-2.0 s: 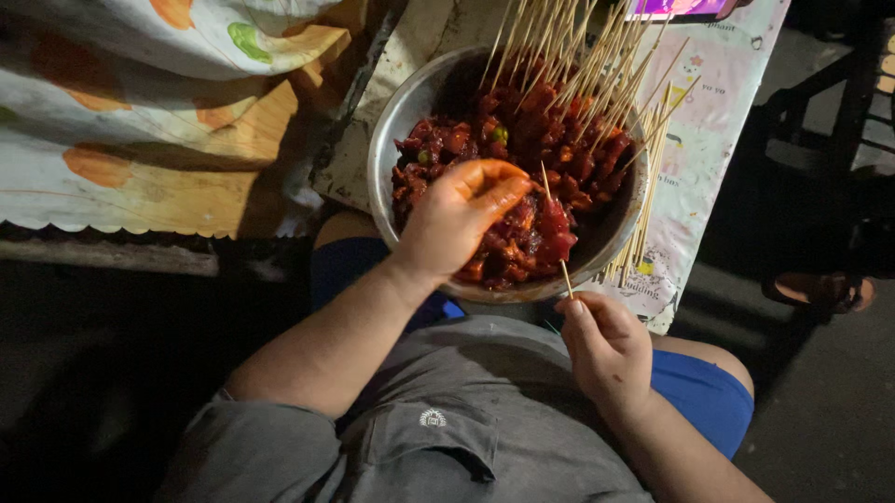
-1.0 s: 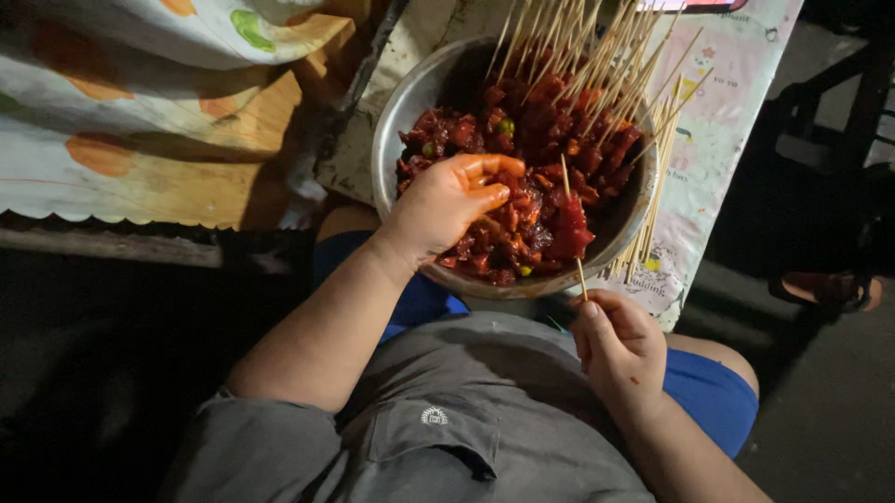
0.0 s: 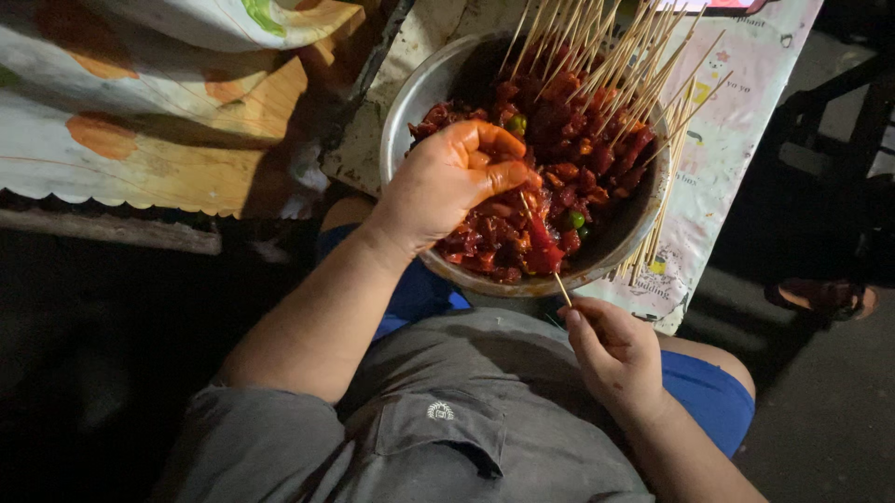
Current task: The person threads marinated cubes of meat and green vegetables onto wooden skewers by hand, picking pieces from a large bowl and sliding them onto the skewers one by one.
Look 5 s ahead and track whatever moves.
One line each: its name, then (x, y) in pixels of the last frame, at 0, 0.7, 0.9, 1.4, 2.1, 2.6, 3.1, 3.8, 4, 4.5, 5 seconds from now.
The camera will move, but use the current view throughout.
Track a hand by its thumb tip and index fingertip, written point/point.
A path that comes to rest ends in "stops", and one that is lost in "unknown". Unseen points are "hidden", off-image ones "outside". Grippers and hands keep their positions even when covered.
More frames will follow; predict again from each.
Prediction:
wooden skewer with meat: (543, 246) (546, 244) (547, 244) (552, 221) (551, 234) (553, 227) (569, 216) (565, 217) (571, 217) (555, 223) (538, 232)
dark red marinated meat piece: (520, 182) (529, 191) (537, 204) (542, 182) (544, 201) (550, 215) (566, 202) (563, 203) (568, 202) (552, 210) (533, 221)
left hand: (522, 165)/(525, 152) (523, 175)/(532, 177) (540, 189)/(545, 191) (561, 213)/(569, 207) (521, 163)/(547, 156) (536, 183)/(552, 167) (464, 226)/(462, 226) (488, 195)/(484, 192) (486, 163)/(503, 119) (504, 136)/(513, 127) (492, 121)/(509, 121)
right hand: (573, 318)/(565, 308) (574, 317)/(565, 311) (574, 317)/(566, 311) (573, 309)/(560, 298) (566, 311)/(560, 304) (570, 312)/(564, 303) (585, 305)/(576, 299) (585, 306)/(574, 298) (590, 305)/(579, 301) (578, 312)/(569, 304) (567, 318)/(558, 311)

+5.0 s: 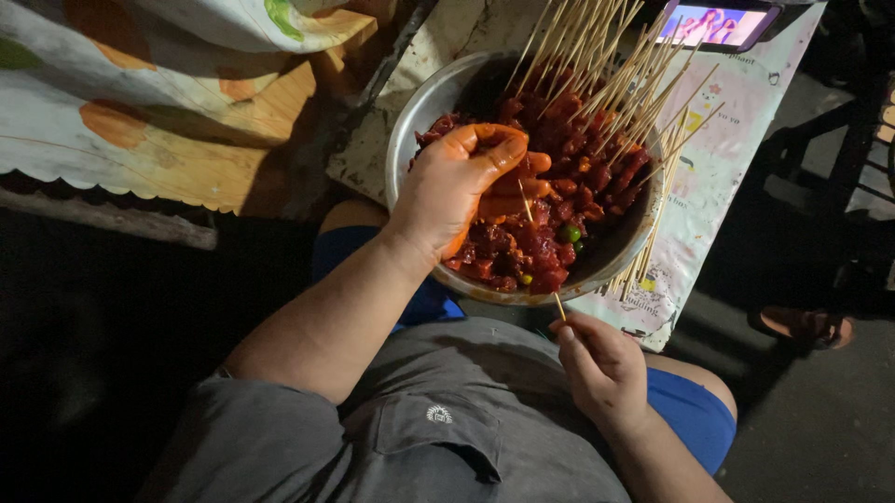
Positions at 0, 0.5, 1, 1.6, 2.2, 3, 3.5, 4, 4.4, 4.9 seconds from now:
wooden skewer with meat: (541, 247) (541, 249) (547, 251) (550, 254) (555, 250) (555, 236) (557, 236) (571, 227) (545, 184) (513, 67)
dark red marinated meat piece: (537, 236) (536, 239) (545, 243) (548, 247) (553, 246) hidden hidden (571, 227) hidden hidden
red marinated meat piece: (509, 161) (513, 180) (532, 190) (543, 200) (553, 201) (550, 198) (546, 194) (567, 186) hidden hidden
left hand: (510, 137)/(524, 139) (521, 159)/(529, 158) (541, 181)/(552, 182) (549, 188)/(552, 191) (555, 220)/(568, 190) (566, 250)/(571, 237) (576, 267)/(586, 227) (555, 219)/(555, 147) (529, 160)/(540, 142) (492, 95)/(490, 88)
right hand: (565, 334)/(556, 326) (562, 330)/(557, 324) (566, 330)/(562, 321) (567, 333)/(564, 322) (568, 332)/(564, 323) (568, 331)/(561, 323) (571, 327)/(566, 316) (586, 322)/(571, 317) (626, 324)/(575, 310) (682, 298)/(667, 283)

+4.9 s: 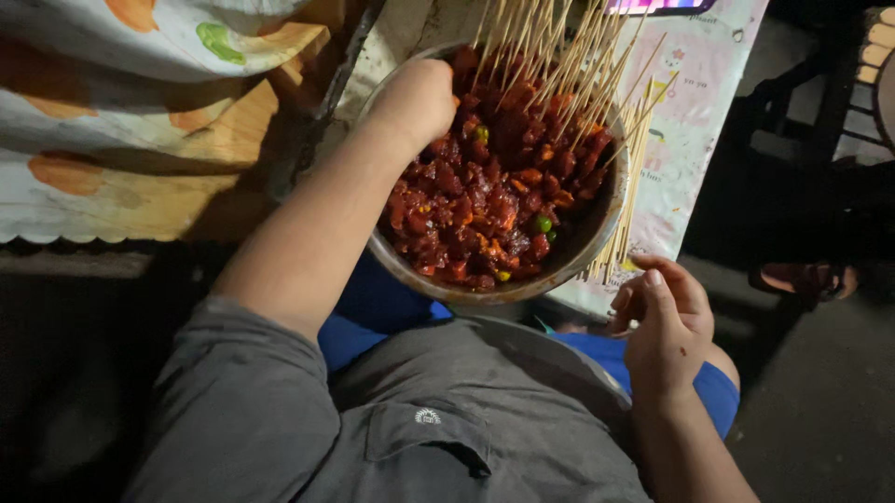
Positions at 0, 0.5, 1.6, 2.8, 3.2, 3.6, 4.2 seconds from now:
wooden skewer: hidden hidden (636, 211) (570, 209) (544, 239) (550, 234) (544, 238)
red-orange marinated meat cube: hidden hidden hidden hidden hidden (450, 181) (471, 189)
left hand: (449, 97)/(448, 90) (463, 185)/(456, 155) (428, 191)/(422, 162) (439, 186)/(435, 168) (466, 206)/(475, 202) (458, 175)/(464, 180) (478, 200)/(492, 167)
right hand: (656, 277)/(640, 263) (643, 205)/(656, 207) (642, 246)/(637, 257) (614, 301)/(590, 302) (565, 302)/(556, 295) (567, 304)/(557, 297) (566, 301)/(552, 292)

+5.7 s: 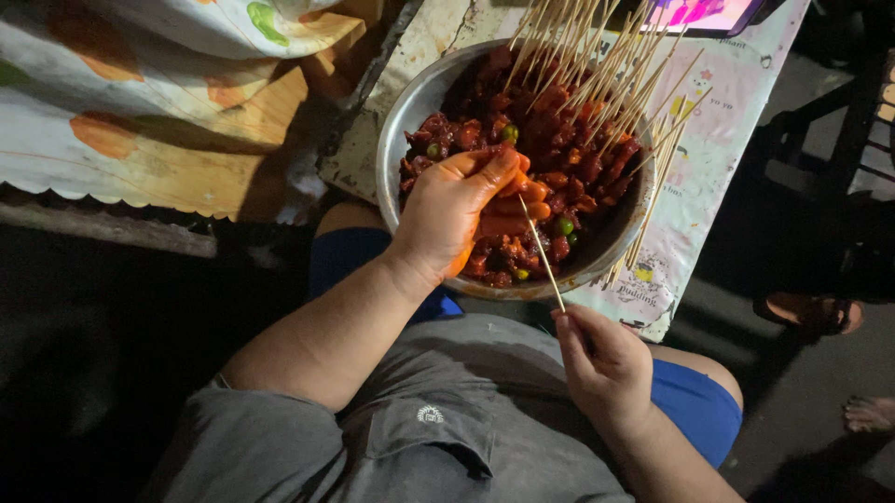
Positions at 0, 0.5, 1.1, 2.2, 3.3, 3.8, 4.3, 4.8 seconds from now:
wooden skewer: (544, 258) (544, 260) (550, 257) (546, 249) (577, 231) (582, 230) (588, 229) (581, 234)
red-orange marinated meat cube: (513, 182) (526, 186) (530, 196) (545, 202) (586, 265) stops
left hand: (502, 150)/(523, 170) (533, 189)/(551, 193) (517, 166)/(546, 182) (527, 185)/(554, 189) (584, 244)/(602, 253) (483, 181)/(481, 170) (513, 241)/(512, 222) (513, 173)/(521, 165)
right hand: (560, 320)/(561, 312) (561, 324)/(564, 312) (560, 315)/(563, 304) (548, 312)/(550, 302) (579, 312)/(575, 303) (591, 312)/(580, 310) stops

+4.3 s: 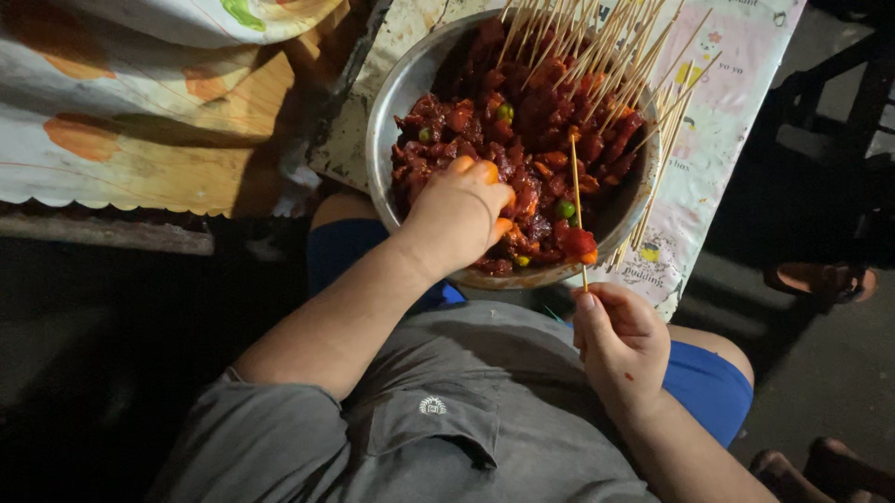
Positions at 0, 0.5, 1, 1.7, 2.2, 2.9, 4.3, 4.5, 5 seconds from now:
wooden skewer: (579, 212) (572, 218) (525, 232) (521, 241) (525, 241) (531, 238) (549, 221) (556, 214) (557, 211)
red-orange marinated meat cube: (579, 246) (573, 249) (538, 261) (532, 271) (536, 268) (542, 267) (553, 246) (560, 244) (559, 238)
marinated meat piece: hidden (491, 171) (487, 159) (503, 190) (500, 180) (508, 180) (549, 213) (556, 215) (556, 209)
left hand: (503, 229)/(502, 209) (497, 160)/(505, 150) (480, 139)/(493, 131) (502, 178)/(514, 176) (500, 166)/(513, 157) (497, 163)/(527, 167) (531, 206)/(536, 161) (459, 160)/(452, 133) (434, 201)/(430, 195)
right hand: (585, 299)/(576, 296) (583, 301)/(576, 297) (552, 311)/(552, 300) (551, 315)/(545, 311) (553, 311)/(547, 309) (555, 312)/(548, 308) (565, 299)/(555, 295) (570, 298)/(560, 287) (574, 295)/(563, 290)

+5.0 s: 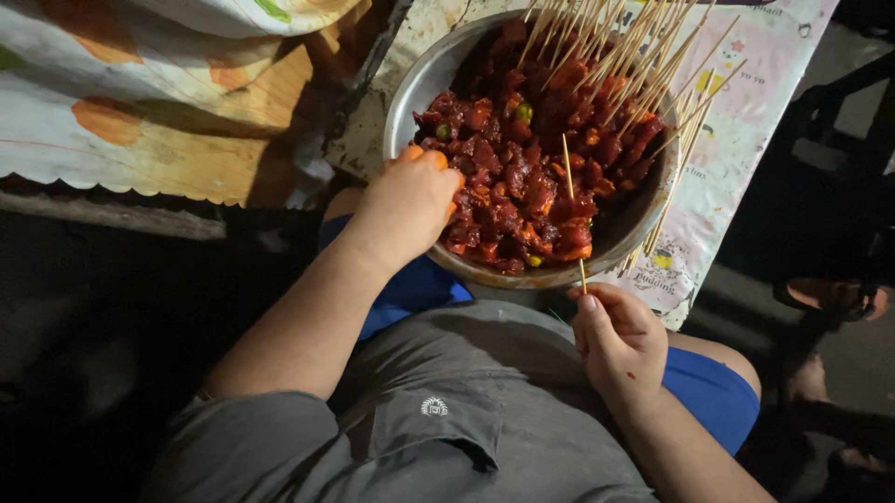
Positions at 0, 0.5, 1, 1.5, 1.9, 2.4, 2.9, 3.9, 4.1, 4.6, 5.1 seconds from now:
wooden skewer: (575, 214) (547, 228) (529, 240) (536, 234) (536, 238) (554, 221) (538, 247) (648, 218) (636, 220) (623, 214) (617, 214)
red-orange marinated meat cube: (575, 242) (554, 254) (539, 264) (544, 258) (542, 258) (559, 252) (548, 278) (637, 253) (629, 255) (616, 250) (613, 249)
marinated meat piece: (573, 212) (546, 228) (531, 240) (536, 235) (536, 237) (554, 229) (539, 253) (645, 224) (635, 226) (619, 219) (616, 219)
red marinated meat chunk: hidden (481, 155) (498, 157) (508, 169) (518, 184) (546, 202) (527, 227) (649, 191) (638, 196) (622, 192) (617, 191)
dark marinated meat chunk: hidden hidden hidden hidden hidden hidden hidden hidden hidden (500, 146) (487, 173)
left hand: (450, 198)/(447, 192) (476, 143)/(495, 147) (493, 134)/(513, 144) (503, 152)/(527, 153) (505, 165)/(535, 177) (505, 167)/(525, 160) (555, 270)/(575, 243) (569, 231)/(574, 226) (571, 220)/(569, 217) (515, 162)/(524, 135) (489, 175)/(509, 162)
right hand: (588, 300)/(577, 295) (573, 311)/(562, 304) (560, 318)/(551, 313) (562, 312)/(556, 300) (558, 306)/(556, 298) (570, 310)/(563, 302) (565, 327)/(563, 319) (630, 313)/(620, 303) (625, 315)/(615, 303) (616, 309)/(605, 299) (613, 311)/(600, 301)

